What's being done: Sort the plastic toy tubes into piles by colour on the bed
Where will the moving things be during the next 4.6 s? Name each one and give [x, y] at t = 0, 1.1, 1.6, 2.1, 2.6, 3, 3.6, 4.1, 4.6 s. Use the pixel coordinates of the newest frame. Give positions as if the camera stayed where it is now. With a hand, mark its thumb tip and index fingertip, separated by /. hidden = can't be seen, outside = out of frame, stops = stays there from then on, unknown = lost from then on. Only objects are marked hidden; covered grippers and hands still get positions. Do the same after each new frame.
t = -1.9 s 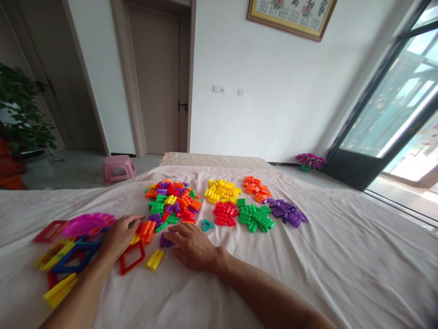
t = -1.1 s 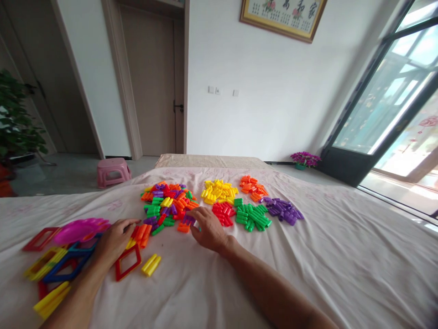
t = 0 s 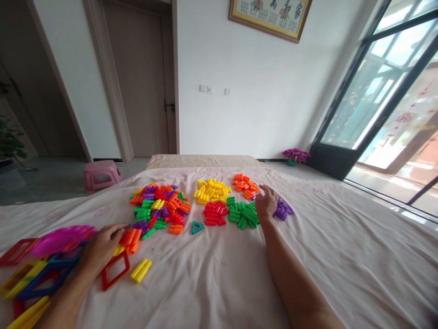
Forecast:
red tube block: [177, 218] [180, 215] [207, 206] hidden hidden hidden hidden hidden hidden
red tube block: hidden hidden [178, 224] [178, 224] [177, 224] [191, 211] [207, 205] hidden hidden
right hand: [261, 195]/[259, 187] [184, 211]/[180, 210] [204, 206]/[201, 205] [193, 217]/[188, 215] [175, 230]/[172, 223] [188, 210]/[186, 209] [207, 204]/[205, 202] [196, 209]/[191, 207] [167, 237]/[164, 231]

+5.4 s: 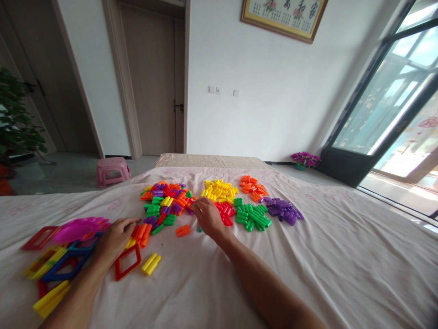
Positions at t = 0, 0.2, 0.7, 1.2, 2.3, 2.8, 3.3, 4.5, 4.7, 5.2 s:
orange tube block: [183, 230] [183, 230] [183, 230] [183, 230] [225, 191] hidden hidden hidden hidden hidden
orange tube block: hidden [192, 206] [192, 206] [192, 206] [192, 206] [192, 206] [192, 206] [237, 184] hidden hidden
right hand: [194, 206]/[191, 211] [210, 196]/[209, 204] [201, 210]/[198, 207] [190, 219]/[188, 216] [220, 194]/[220, 189] [234, 194]/[232, 186] [194, 216]/[189, 204] [237, 187]/[239, 183] [241, 187]/[242, 184] [204, 204]/[200, 200]

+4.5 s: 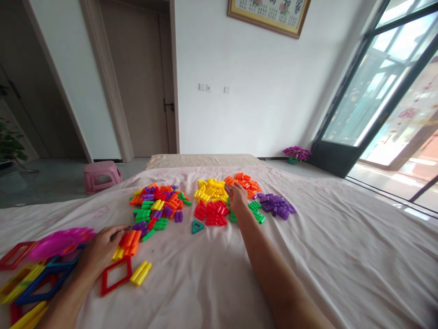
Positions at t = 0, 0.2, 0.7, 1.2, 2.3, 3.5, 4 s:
left hand: [123, 231]/[127, 229] [122, 231]/[127, 228] [123, 230]/[128, 228] [123, 230]/[128, 228] [123, 231]/[128, 228] [134, 210]/[138, 207] [152, 205]/[156, 207]
right hand: [230, 185]/[231, 181] [233, 185]/[235, 182] [196, 205]/[191, 201] [174, 228]/[171, 219] [261, 192]/[263, 184] [186, 221]/[178, 213] [188, 219]/[180, 209]

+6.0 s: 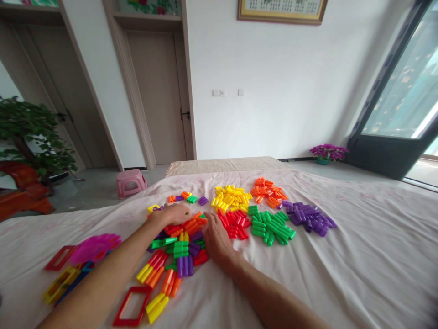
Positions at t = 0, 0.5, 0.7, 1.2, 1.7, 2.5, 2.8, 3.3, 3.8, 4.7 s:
orange tube block: hidden hidden hidden hidden hidden [194, 232] [199, 229] [252, 194] [267, 190] hidden
pink plastic plate: [94, 248] [94, 248] [94, 248] [88, 250] [111, 235] stops
left hand: [193, 215]/[187, 220] [209, 213]/[208, 203] [205, 215]/[204, 212] [160, 212]/[163, 211] [144, 238]/[147, 229] stops
right hand: [210, 229]/[204, 213] [210, 228]/[206, 210] [210, 229]/[205, 210] [205, 233]/[196, 225] [194, 239]/[195, 234] [199, 231]/[199, 230] [202, 230]/[201, 227] [254, 196]/[254, 196] [267, 196]/[263, 190] [216, 243]/[209, 239]

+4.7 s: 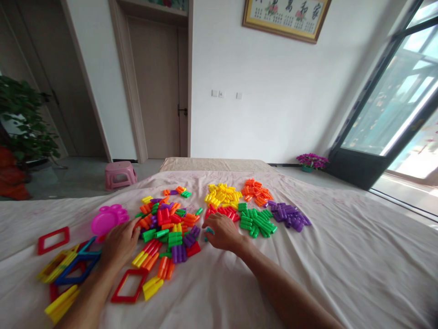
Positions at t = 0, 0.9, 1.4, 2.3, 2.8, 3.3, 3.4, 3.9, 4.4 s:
purple tube block: [194, 233] [251, 197] hidden hidden hidden hidden hidden hidden hidden
purple tube block: [190, 240] [190, 240] [190, 240] [188, 241] [247, 193] hidden hidden hidden hidden
purple triple tube block: [179, 254] [179, 254] [179, 254] [179, 254] [179, 254] [179, 254] [179, 254] [179, 254] [200, 216]
right hand: [208, 234]/[202, 230] [248, 199]/[249, 195] [273, 197]/[273, 192] [189, 248]/[183, 240] [245, 196]/[243, 191] [286, 202]/[287, 195] [273, 196]/[270, 191] [183, 259]/[184, 241] [200, 225]/[202, 212]

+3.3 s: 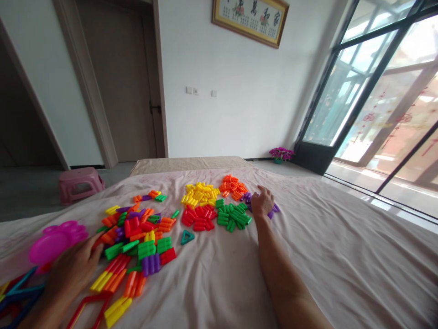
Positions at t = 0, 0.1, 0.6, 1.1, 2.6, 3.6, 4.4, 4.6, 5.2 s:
purple triple tube block: [151, 264] [151, 264] [152, 263] [176, 218] hidden hidden hidden hidden hidden
green tube block: hidden hidden hidden hidden hidden hidden [168, 238] [172, 234] [174, 220]
left hand: [101, 242]/[103, 236] [101, 242]/[102, 236] [101, 241]/[102, 233] [101, 242]/[103, 233] [101, 241]/[103, 233] [101, 242]/[102, 233] [149, 238]/[151, 235] [152, 240]/[152, 236] [150, 240]/[151, 240]
right hand: [258, 193]/[259, 186] [246, 189]/[244, 185] [154, 269]/[156, 248] [175, 229]/[176, 214] [163, 246]/[167, 239] unknown

